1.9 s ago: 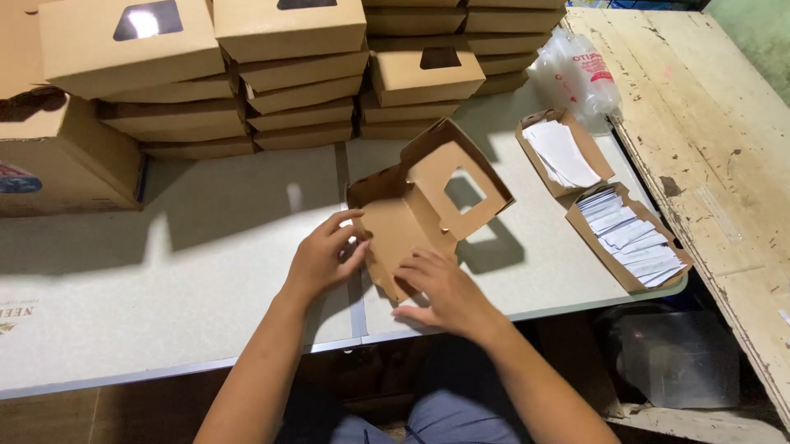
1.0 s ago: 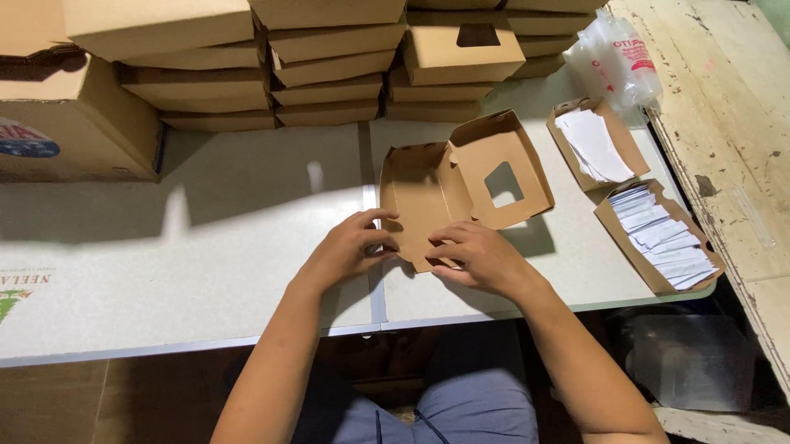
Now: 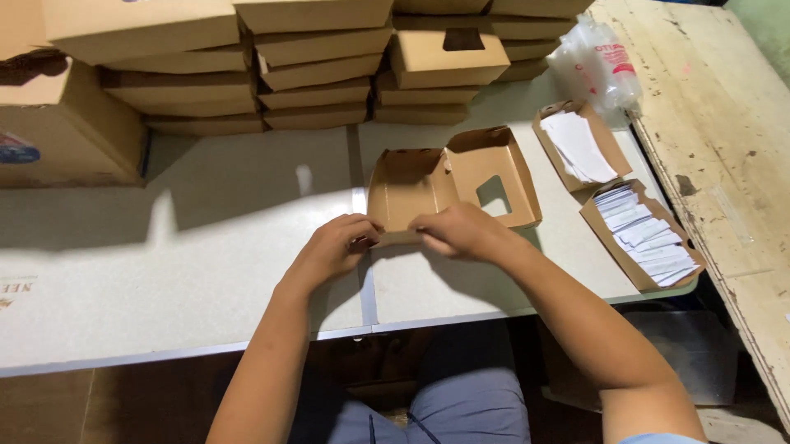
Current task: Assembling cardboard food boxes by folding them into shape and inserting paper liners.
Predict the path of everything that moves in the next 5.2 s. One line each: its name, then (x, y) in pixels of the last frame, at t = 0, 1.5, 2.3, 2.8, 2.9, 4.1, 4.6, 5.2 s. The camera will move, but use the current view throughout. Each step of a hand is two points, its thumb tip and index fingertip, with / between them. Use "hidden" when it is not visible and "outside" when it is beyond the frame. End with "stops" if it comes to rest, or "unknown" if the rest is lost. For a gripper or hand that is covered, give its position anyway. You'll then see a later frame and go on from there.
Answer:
left hand: (372, 246)/(375, 246) (391, 225)/(382, 228) (385, 236)/(380, 220) (387, 230)/(379, 222) (393, 231)/(385, 220) (420, 225)/(416, 222) (415, 215)/(414, 214) (414, 211)/(412, 218)
right hand: (423, 240)/(415, 230) (410, 216)/(409, 223) (410, 225)/(406, 219) (407, 229)/(408, 225) (408, 228)/(408, 226) (456, 253)/(448, 246) (445, 241)/(443, 239) (435, 228)/(441, 232)

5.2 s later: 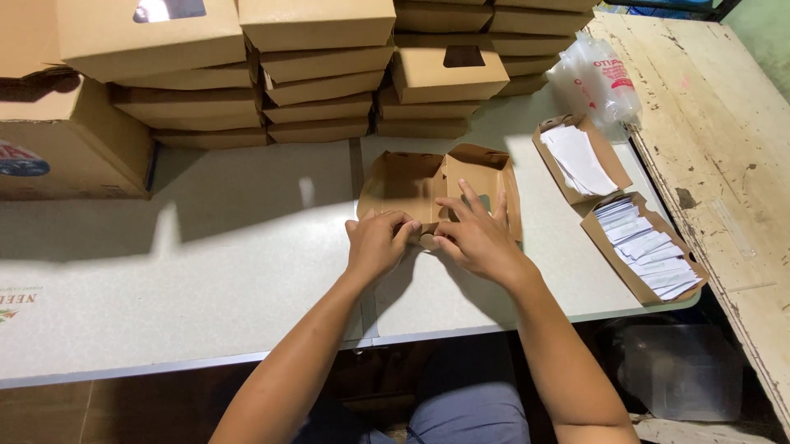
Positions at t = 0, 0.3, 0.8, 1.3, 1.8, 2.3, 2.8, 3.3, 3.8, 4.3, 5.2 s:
brown windowed cardboard food box: (442, 191) (440, 189) (439, 186) (438, 185) (439, 182) (444, 179) (442, 181) (448, 181) (451, 184) (453, 181) (431, 214)
left hand: (416, 224)/(414, 231) (416, 225)/(415, 230) (414, 234)/(416, 231) (413, 234)/(417, 228) (415, 235)/(421, 229) (416, 279)/(423, 230) (393, 258)/(397, 252) (399, 238)/(390, 236) (399, 235)/(391, 237) (396, 239)/(394, 232) (363, 198)/(368, 184)
right hand: (437, 241)/(442, 245) (436, 240)/(441, 244) (432, 243)/(440, 230) (491, 253)/(513, 229) (435, 238)/(452, 227) (445, 225)/(467, 224) (454, 236)/(490, 237) (423, 231)/(421, 228) (425, 231)/(416, 227) (420, 235)/(410, 228) (465, 280)/(455, 282)

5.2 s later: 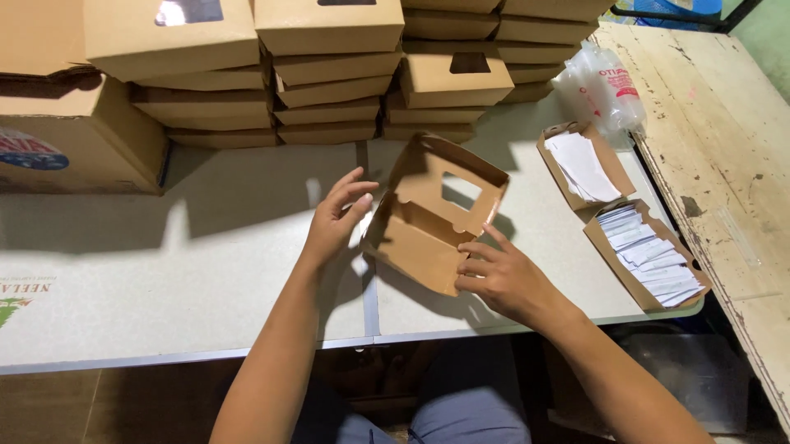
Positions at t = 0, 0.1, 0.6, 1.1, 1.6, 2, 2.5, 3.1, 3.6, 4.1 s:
brown windowed cardboard food box: (434, 216) (430, 219) (433, 225) (431, 226) (432, 224) (431, 222) (423, 205) (431, 217) stops
white paper liner: (581, 166) (581, 166) (581, 166) (581, 166) (583, 163) (592, 102) (486, 185) (422, 251) (435, 254) (435, 254)
left hand: (368, 198)/(374, 184) (384, 214)/(386, 191) (403, 248)/(398, 205) (404, 241)/(397, 200) (406, 241)/(398, 199) (405, 239)/(396, 199) (400, 235)/(394, 197) (396, 231)/(396, 197) (399, 235)/(397, 197) (398, 238)/(398, 201)
right hand: (467, 282)/(458, 283) (474, 280)/(468, 285) (519, 234)/(516, 220) (572, 183)/(579, 175) (599, 167)/(593, 166) (591, 128)/(592, 114) (503, 182)/(517, 165) (434, 269)/(437, 270) (456, 252)/(450, 235) (646, 253)/(630, 235)

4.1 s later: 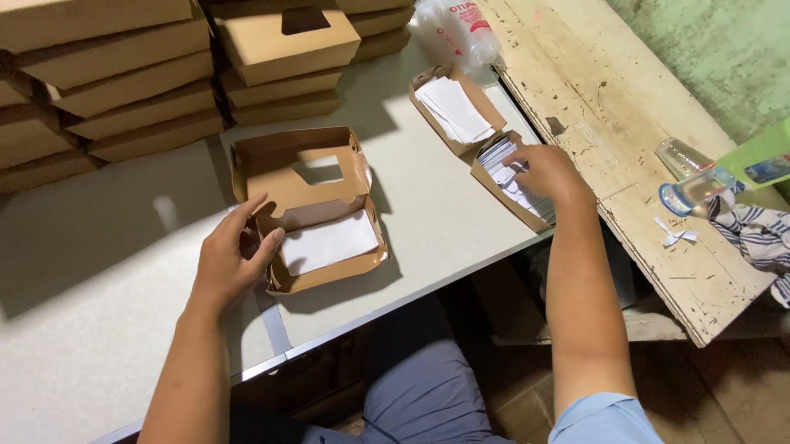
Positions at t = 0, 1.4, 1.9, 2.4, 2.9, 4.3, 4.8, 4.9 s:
brown windowed cardboard food box: (311, 207) (305, 196) (306, 200) (305, 191) (317, 227) (303, 217) (305, 210) (306, 210)
left hand: (278, 237)/(266, 196) (285, 243)/(262, 195) (278, 237)/(266, 196) (235, 179)/(207, 157) (240, 249)/(247, 212) (266, 280)/(264, 276) (265, 270)/(263, 273) (265, 270)/(263, 270)
right hand: (522, 178)/(506, 166) (286, 260)/(283, 251) (364, 142)/(364, 140) (354, 159)/(351, 141) (381, 217)/(364, 193) (292, 258)/(268, 253) (302, 249)/(276, 240) (290, 256)/(271, 241)

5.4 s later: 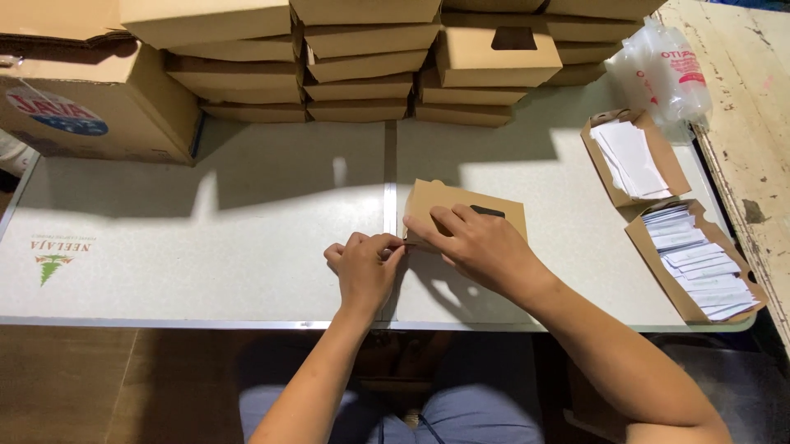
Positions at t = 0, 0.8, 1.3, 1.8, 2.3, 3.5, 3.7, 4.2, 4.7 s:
brown windowed cardboard food box: (465, 212) (463, 212) (463, 210) (464, 208) (461, 210) (459, 206) (456, 205) (453, 203) (458, 190)
left hand: (401, 250)/(402, 246) (397, 254)/(396, 257) (405, 254)/(385, 244) (476, 252)/(513, 219) (485, 241)/(505, 219) (431, 211)/(418, 179) (431, 223)/(420, 194) (410, 219)/(392, 190) (398, 211)/(397, 184)
right hand: (448, 246)/(412, 222) (412, 250)/(383, 222) (427, 259)/(401, 229) (523, 264)/(528, 241) (521, 251)/(517, 241) (520, 218)/(524, 208) (512, 222)/(514, 214) (498, 225)/(503, 216) (516, 215)/(510, 210)

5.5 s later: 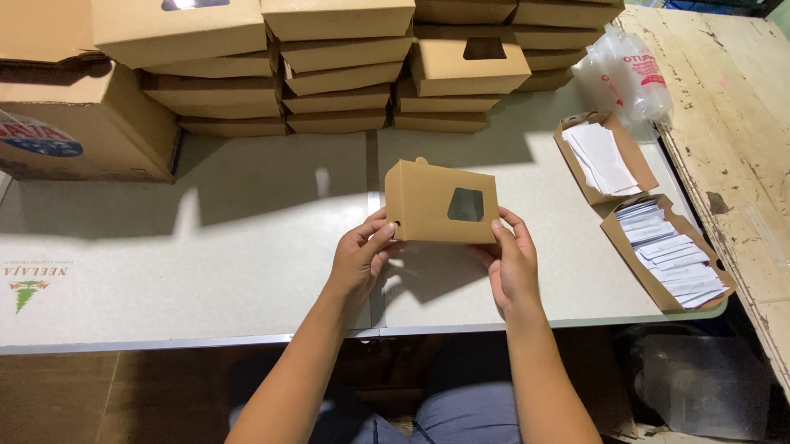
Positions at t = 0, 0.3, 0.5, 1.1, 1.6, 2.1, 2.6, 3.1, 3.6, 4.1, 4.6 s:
brown windowed cardboard food box: (442, 203) (442, 203) (442, 204) (481, 89) (474, 33) (467, 44) stops
flat unfolded cardboard box blank: (44, 27) (44, 27) (44, 27) (44, 27) (44, 27) (44, 27) (44, 27) outside outside outside (301, 281)
left hand: (394, 222)/(402, 227) (391, 218)/(398, 222) (386, 217)/(397, 218) (355, 202)/(365, 206) (359, 207)/(362, 206) (279, 226)/(279, 215) (275, 216)/(279, 213) (268, 222)/(266, 217) (265, 233)/(269, 225) (224, 209)/(253, 213) (211, 197)/(235, 203)
right hand: (497, 223)/(496, 209) (497, 222)/(498, 209) (498, 224)/(502, 212) (552, 112)/(559, 105) (534, 35)/(526, 34) (492, 72)/(497, 58) outside (26, 62)/(32, 69) outside outside (363, 352)/(343, 334)

